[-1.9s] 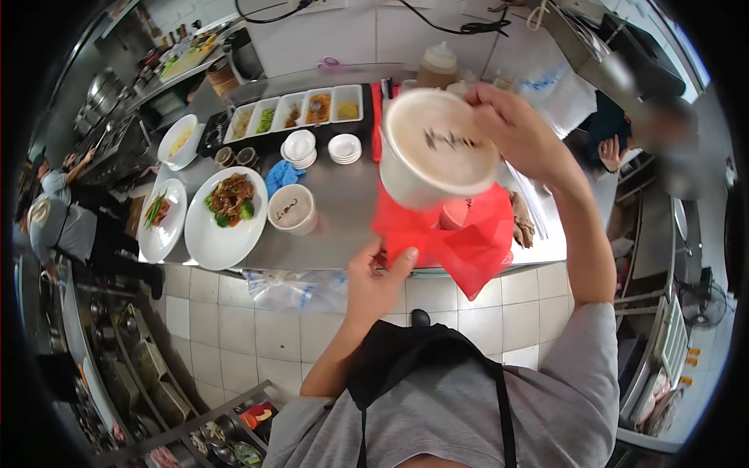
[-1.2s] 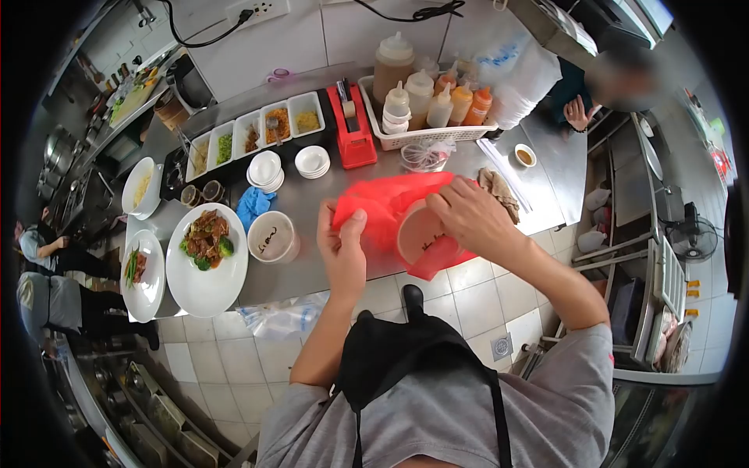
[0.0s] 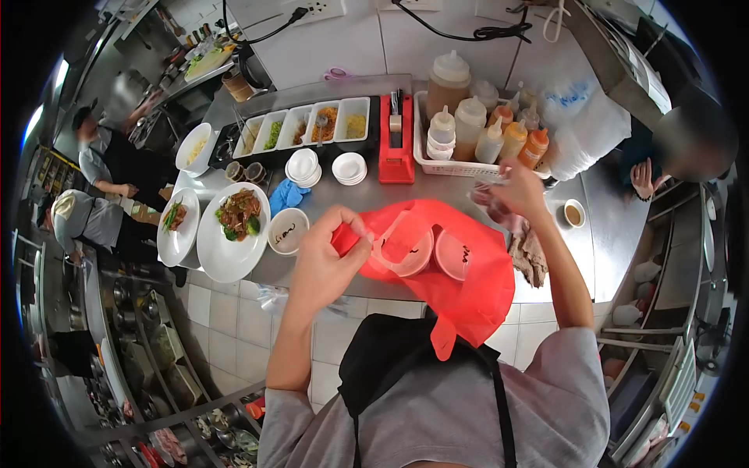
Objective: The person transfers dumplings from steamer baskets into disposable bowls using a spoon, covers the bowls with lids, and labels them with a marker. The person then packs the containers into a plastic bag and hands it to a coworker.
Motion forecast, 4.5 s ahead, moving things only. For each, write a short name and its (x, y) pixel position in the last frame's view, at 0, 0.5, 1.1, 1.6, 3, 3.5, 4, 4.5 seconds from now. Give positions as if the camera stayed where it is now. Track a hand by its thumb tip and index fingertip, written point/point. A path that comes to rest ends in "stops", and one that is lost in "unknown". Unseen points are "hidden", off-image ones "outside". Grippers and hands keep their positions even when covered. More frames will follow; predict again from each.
white lidded takeout bowl labeled 'siom': (289, 232) (289, 232) (289, 232) (289, 232) (289, 232) (290, 236) (419, 254) (501, 257)
red carrier bag: (438, 267) (423, 270) (430, 230) (433, 230) (443, 264) (457, 251) (458, 287) (459, 268)
small clear plastic bag of condiments: (496, 201) (440, 219) (434, 203) hidden hidden hidden hidden hidden
left hand: (373, 236)/(355, 237) (369, 213)/(377, 192) (393, 221)/(403, 192) (385, 204)/(389, 174) (394, 240)/(402, 214) (393, 244)/(395, 225) (403, 247)/(405, 200) (450, 258)/(466, 226)
right hand: (496, 189)/(503, 172) (471, 227)/(473, 214) (446, 212)/(445, 197) (470, 233)/(467, 226) (379, 242)/(384, 230) (291, 256)/(264, 224) (442, 287)/(413, 182) (501, 286)/(491, 222)

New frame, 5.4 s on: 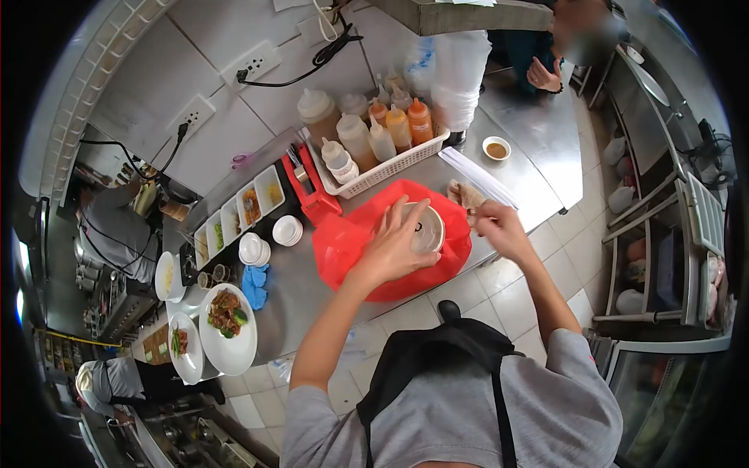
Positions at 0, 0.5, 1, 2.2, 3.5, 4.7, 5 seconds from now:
white lidded takeout bowl labeled 'hakaw': (358, 257) (358, 257) hidden (356, 265) (583, 95) (563, 60) (563, 60)
white lidded takeout bowl labeled 'siom': (421, 230) (420, 238) (407, 229) (437, 236) (596, 82) (581, 67) (581, 67)
red carrier bag: (389, 242) (383, 247) (388, 245) (398, 254) (600, 88) (576, 59) (577, 58)
left hand: (436, 261)/(424, 201) (432, 261)/(424, 208) (421, 253)/(408, 191) (271, 278)/(274, 268) (587, 78)/(588, 61) (559, 51)/(547, 32) (559, 52)/(544, 33)
right hand: (475, 226)/(474, 228) (444, 239)/(442, 231) (457, 218)/(463, 219) (464, 157)/(446, 164) (600, 44)/(591, 42) unknown

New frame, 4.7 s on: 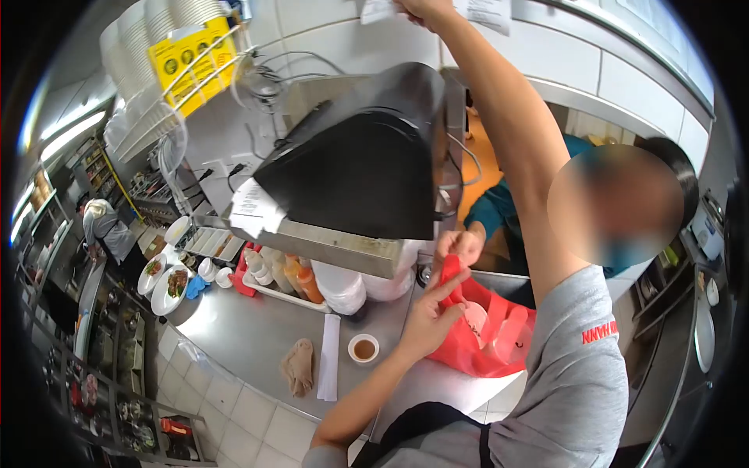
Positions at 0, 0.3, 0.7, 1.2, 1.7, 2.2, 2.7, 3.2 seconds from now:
paper order slip: (386, 9) (565, 201) (499, 325) hidden hidden hidden hidden hidden
beige cloth: (298, 366) (298, 366) (298, 366) (298, 366) (298, 366) (291, 355) (273, 354) (273, 354)
long white paper strips: (329, 357) (329, 357) (329, 357) (329, 357) (329, 357) (329, 357) (326, 352) (463, 336)
left hand: (459, 307)/(466, 272) (454, 309)/(459, 272) (442, 307)/(444, 275) (443, 323)/(437, 314) (356, 406)/(370, 395) (231, 451)/(237, 446) (244, 427)/(251, 423) (397, 377)/(407, 361)
right hand: outside/(406, 10) (519, 137)/(522, 130) (491, 315)/(483, 305) (482, 297)/(482, 294) (550, 291)/(552, 277) (266, 360)/(271, 347) (334, 385)/(339, 372) (456, 349)/(447, 353)

